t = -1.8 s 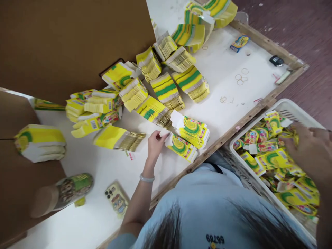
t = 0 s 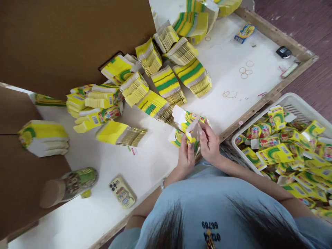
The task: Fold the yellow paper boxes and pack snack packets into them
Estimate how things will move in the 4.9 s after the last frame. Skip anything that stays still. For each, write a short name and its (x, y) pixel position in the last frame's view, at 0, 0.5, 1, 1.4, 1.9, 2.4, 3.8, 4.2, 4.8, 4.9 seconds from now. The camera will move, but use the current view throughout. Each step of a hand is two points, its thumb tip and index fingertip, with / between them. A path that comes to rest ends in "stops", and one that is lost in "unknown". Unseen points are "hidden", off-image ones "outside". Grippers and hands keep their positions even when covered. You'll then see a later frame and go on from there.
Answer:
yellow paper box: (193, 137) (195, 158) (196, 164) (197, 162) (196, 163) hidden hidden hidden hidden hidden
yellow paper box: hidden (181, 139) (181, 139) (181, 139) (181, 139) (181, 139) (191, 147) (199, 160) (201, 162) (202, 161)
left hand: (191, 144)/(192, 131) (188, 155)/(186, 142) (187, 155)/(194, 147) (188, 153)/(186, 147) (180, 149)/(181, 140) (164, 130)/(165, 133) (186, 149)/(192, 144) (194, 162)/(193, 149) (195, 153)/(197, 143) (196, 154)/(197, 142)
right hand: (200, 132)/(194, 124) (197, 148)/(193, 147) (199, 169)/(191, 154) (196, 161)/(191, 148) (200, 152)/(193, 152) (243, 125)/(249, 112) (191, 133)/(194, 137) (198, 148)/(196, 152) (200, 162)/(194, 149) (201, 162)/(195, 149)

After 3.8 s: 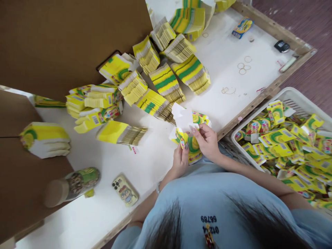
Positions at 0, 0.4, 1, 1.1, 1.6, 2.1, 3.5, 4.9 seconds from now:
yellow paper box: (191, 143) (199, 156) (201, 158) (202, 157) (250, 141) hidden hidden hidden
yellow paper box: hidden (184, 137) (184, 137) (184, 137) (184, 137) (182, 136) (197, 154) (198, 159)
left hand: (186, 146)/(192, 141) (194, 158)/(193, 145) (195, 150)/(197, 140) (196, 150)/(197, 139) (172, 131)/(159, 123) (161, 132)/(163, 139) (188, 150)/(185, 136) (185, 147)/(191, 139)
right hand: (191, 130)/(193, 133) (198, 144)/(196, 148) (201, 158)/(194, 145) (201, 158)/(195, 145) (240, 129)/(237, 129) (187, 138)/(185, 123) (200, 146)/(192, 136) (202, 148)/(194, 145)

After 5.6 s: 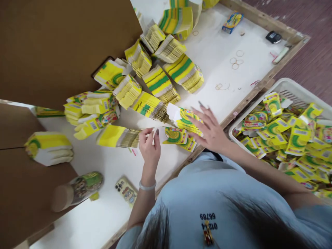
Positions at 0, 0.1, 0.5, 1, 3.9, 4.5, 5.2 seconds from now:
yellow paper box: (175, 136) (174, 138) (178, 139) (192, 127) hidden hidden hidden
yellow paper box: hidden hidden hidden (181, 140) (181, 138) (173, 142) (183, 147)
left hand: (158, 132)/(159, 134) (158, 135)/(159, 145) (162, 129)/(156, 144) (172, 140)/(161, 125) (167, 130)/(168, 132) (172, 153)/(166, 134) (181, 147)/(185, 147)
right hand: (189, 133)/(185, 118) (175, 142)/(170, 126) (171, 140)/(171, 128) (193, 121)/(189, 108) (245, 122)/(246, 105) (177, 139)/(173, 131) (180, 141)/(190, 145)

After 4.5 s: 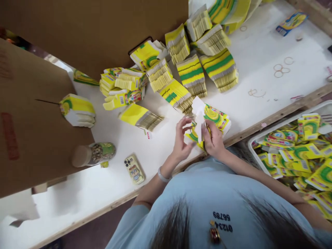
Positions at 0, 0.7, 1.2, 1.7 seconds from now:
yellow paper box: (198, 133) (204, 141) (210, 151) (211, 154)
left hand: (195, 142)/(192, 123) (200, 140)/(202, 142) (205, 147)/(204, 139) (204, 144)/(210, 137)
right hand: (201, 131)/(197, 122) (203, 134)/(209, 141) (213, 141)/(208, 143) (212, 152)/(207, 141)

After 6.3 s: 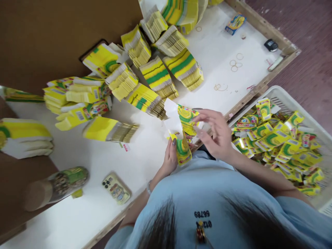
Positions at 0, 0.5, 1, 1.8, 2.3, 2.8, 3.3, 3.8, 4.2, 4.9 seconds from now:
yellow paper box: (182, 146) (191, 148) (192, 156) (196, 153) hidden hidden hidden hidden hidden hidden
yellow paper box: hidden hidden (178, 136) (178, 136) (178, 136) (187, 133) (186, 144) (191, 152) (194, 154) (193, 155)
left hand: (176, 139)/(183, 136) (184, 146)/(175, 130) (181, 147)/(182, 132) (175, 136)/(175, 125) (156, 124)/(146, 113) unknown
right hand: (195, 136)/(192, 122) (190, 141)/(192, 134) (196, 143)/(192, 140) (205, 140)/(199, 137) (219, 125)/(222, 113) (184, 133)/(176, 125) (185, 135)/(185, 132) (194, 140)/(190, 141) (197, 139)/(195, 135) (195, 152)/(185, 143)

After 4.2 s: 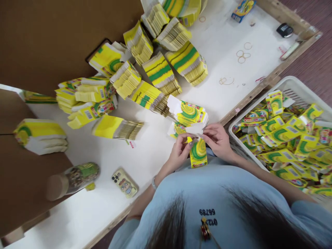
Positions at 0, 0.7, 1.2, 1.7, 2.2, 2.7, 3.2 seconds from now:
yellow paper box: (179, 130) (179, 130) (180, 133) (176, 138) (186, 131) (193, 146) (195, 153)
left hand: (192, 145)/(189, 131) (190, 144)/(193, 132) (168, 123)/(164, 125) (162, 138)/(166, 134) (186, 142)/(188, 129) (188, 150)/(183, 133) (187, 144)/(190, 134)
right hand: (201, 135)/(198, 132) (198, 149)/(188, 140) (259, 117)/(265, 106) (173, 137)/(170, 127) (192, 124)/(185, 124) (196, 140)/(191, 139) (197, 153)/(190, 141)

